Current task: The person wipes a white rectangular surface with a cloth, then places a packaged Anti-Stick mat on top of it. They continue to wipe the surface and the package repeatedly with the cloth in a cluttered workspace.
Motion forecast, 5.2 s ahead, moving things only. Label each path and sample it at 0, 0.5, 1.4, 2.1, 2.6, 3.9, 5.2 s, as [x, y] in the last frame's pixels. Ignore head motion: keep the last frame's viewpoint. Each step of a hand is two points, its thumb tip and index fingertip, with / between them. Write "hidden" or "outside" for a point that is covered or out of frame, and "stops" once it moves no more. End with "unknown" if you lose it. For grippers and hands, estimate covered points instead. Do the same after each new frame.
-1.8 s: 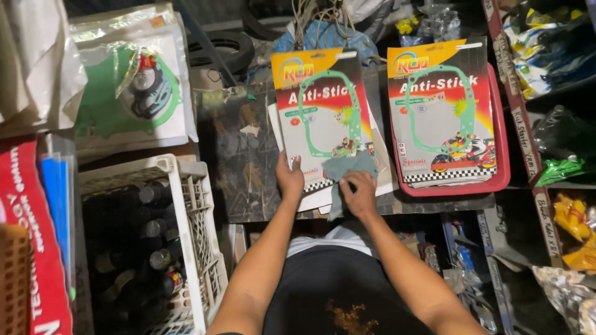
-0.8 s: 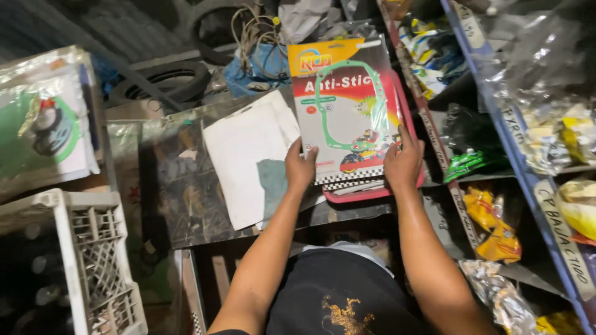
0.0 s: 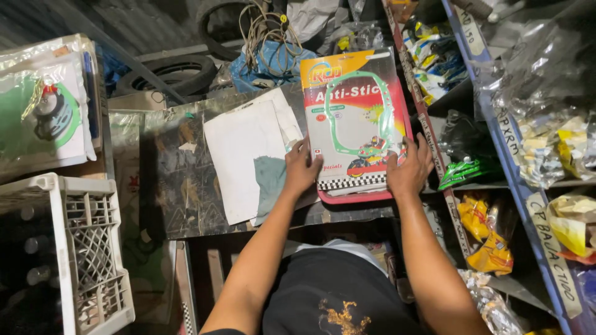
grey-green cloth: [270, 182] [259, 197] [282, 160] [243, 184] [255, 190] [268, 164] [268, 143]
white-backed Anti-Stick gasket package: [246, 160] [246, 160] [255, 146] [264, 153] [266, 154] [262, 144] [254, 155]
left hand: [322, 157]/[308, 135] [240, 169]/[240, 162] [242, 171]/[241, 170] [252, 180]/[248, 175] [248, 180]/[246, 175] [253, 178]/[250, 175] [266, 206]/[262, 184]
right hand: [393, 156]/[405, 137] [260, 198]/[257, 179] [276, 167]/[285, 152] [241, 197]/[237, 175] [251, 204]/[250, 185] [252, 176]/[255, 157] [238, 162]/[243, 145]

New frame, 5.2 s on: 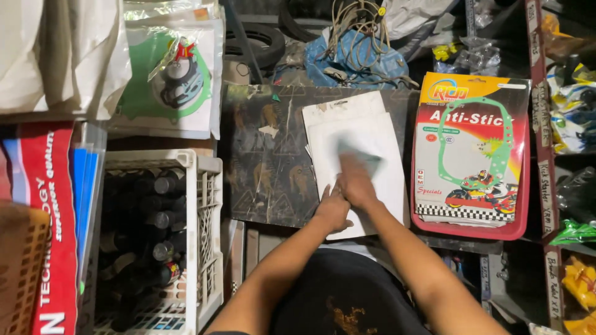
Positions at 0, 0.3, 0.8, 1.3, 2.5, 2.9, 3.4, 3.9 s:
grey-green cloth: [359, 156] [389, 140] [368, 130] [359, 124] [386, 154] [373, 152] [365, 143] [382, 169]
white-backed Anti-Stick gasket package: [357, 172] [354, 175] [361, 173] [359, 169] [357, 172] [357, 164] [352, 139] [366, 171]
left hand: [353, 226]/[347, 200] [350, 219]/[353, 190] [346, 209]/[352, 194] [343, 204]/[347, 196] [346, 203]/[353, 187] [350, 184]/[347, 161] [351, 152]/[342, 154] [337, 199]/[334, 174]
right hand: [332, 173]/[337, 154] [368, 154]/[380, 137] [340, 144]/[347, 128] [332, 142]/[335, 131] [385, 161]/[386, 149] [380, 154]/[383, 141] [351, 170]/[347, 156] [380, 177]/[390, 164]

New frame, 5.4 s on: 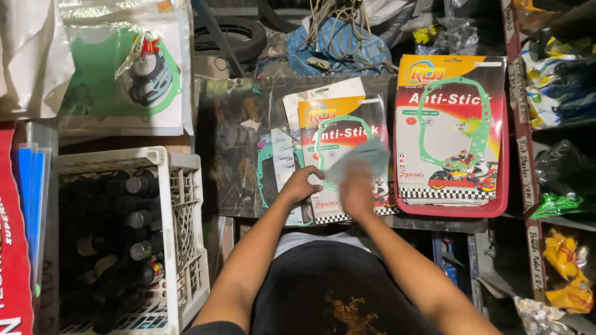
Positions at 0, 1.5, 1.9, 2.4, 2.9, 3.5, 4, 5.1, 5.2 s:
grey-green cloth: [359, 160] [366, 114] [371, 104] [334, 151] [389, 167] [482, 194] [493, 186] [352, 162] [367, 152]
white-backed Anti-Stick gasket package: [346, 158] [344, 160] [341, 160] [345, 155] [349, 111] [452, 135] [459, 136] [457, 129] [457, 129]
small white parts packet with green logo: hidden hidden hidden hidden [370, 191] [370, 191] [370, 191] [335, 186] [344, 173]
left hand: [322, 189]/[323, 179] [318, 189]/[312, 160] [318, 190]/[313, 159] [309, 162]/[304, 150] [309, 140]/[299, 124] [416, 165]/[401, 139] [417, 164]/[397, 135] [312, 183]/[305, 165] [310, 181]/[304, 164]
right hand: [340, 183]/[348, 168] [340, 128]/[352, 116] [359, 121]/[367, 106] [341, 177]/[330, 168] [403, 154]/[417, 140] [499, 179]/[505, 177] [507, 177]/[518, 167] [349, 168]/[357, 153] [364, 160]/[374, 145]

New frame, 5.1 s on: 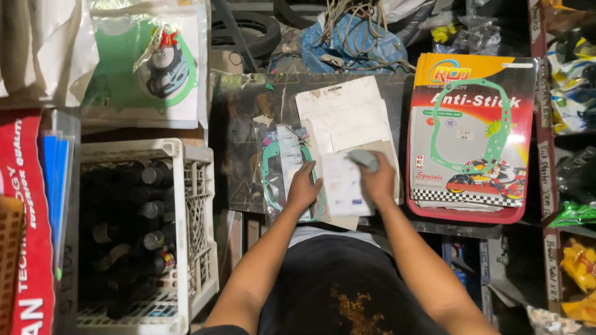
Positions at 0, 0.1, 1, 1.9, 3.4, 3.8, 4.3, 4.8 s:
grey-green cloth: [363, 160] [378, 151] [441, 141] [360, 151] [352, 167] [360, 171] [380, 151] [372, 145]
small white parts packet with green logo: [346, 184] [355, 171] [403, 137] [342, 179] [350, 152] [351, 151] [355, 132] [354, 132]
left hand: [322, 181]/[315, 162] [320, 178]/[314, 161] [341, 150]/[339, 145] [334, 188]/[334, 157] [336, 195]/[333, 155] [336, 194]/[334, 156] [340, 182]/[336, 156] [340, 182]/[335, 159]
right hand: [360, 166]/[368, 151] [375, 159]/[386, 144] [428, 144]/[441, 135] [351, 169]/[350, 151] [337, 204]/[336, 191] [348, 197]/[349, 181] [357, 177]/[362, 160] [376, 147]/[389, 131]

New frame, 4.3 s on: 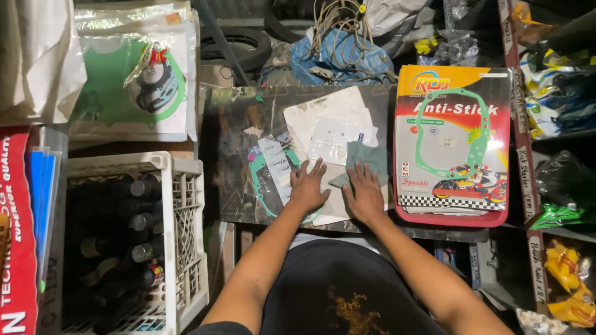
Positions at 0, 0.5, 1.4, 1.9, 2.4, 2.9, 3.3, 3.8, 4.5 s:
grey-green cloth: [366, 160] [359, 155] [358, 170] [332, 157] [337, 146] [352, 152] [364, 159] [358, 168] [361, 191]
small white parts packet with green logo: [342, 142] [341, 142] [343, 167] [336, 173] [338, 168] [340, 168] [339, 166] [342, 157] [341, 165]
left hand: [329, 192]/[324, 167] [328, 192]/[323, 169] [322, 191]/[325, 166] [322, 194]/[321, 176] [321, 195]/[320, 180] [319, 195]/[323, 172] [319, 193]/[323, 171] [319, 190]/[324, 171] [327, 165]/[321, 158]
right hand: [344, 187]/[349, 170] [363, 157]/[375, 140] [358, 174]/[358, 165] [328, 188]/[323, 169] [321, 170]/[316, 163] [337, 173]/[347, 151] [344, 174]/[354, 156] [342, 193]/[348, 176] [370, 189]/[371, 174]

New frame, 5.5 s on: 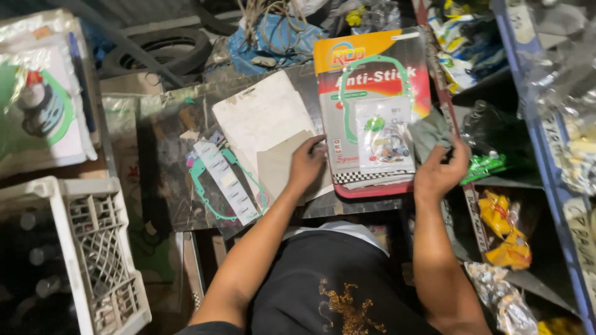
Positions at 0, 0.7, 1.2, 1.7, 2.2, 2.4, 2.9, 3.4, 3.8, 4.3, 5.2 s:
grey-green cloth: [429, 136] [277, 158] [301, 148] [287, 146] [280, 139] [286, 141] [285, 144] [283, 159] [291, 137] [291, 138] [291, 142]
small grey cardboard-backed packet: [263, 197] [263, 197] [276, 169] [263, 163] [259, 159] [259, 150] [265, 159] [270, 149] [266, 159] [269, 161] [270, 165]
left hand: [323, 153]/[324, 137] [254, 182]/[248, 167] [266, 172]/[268, 173] [265, 180]/[266, 183] [259, 187]/[264, 183] [262, 186]/[265, 184] [264, 199]/[262, 172] [265, 193]/[263, 174] stops
right hand: [439, 145]/[447, 134] [277, 190]/[268, 170] [298, 168]/[308, 147] [270, 180]/[273, 159] [266, 181]/[259, 161] [263, 176]/[267, 156] [278, 177]/[282, 153] [281, 182]/[274, 171] [282, 159]/[286, 139] [290, 161]/[298, 138] [292, 175]/[292, 159]

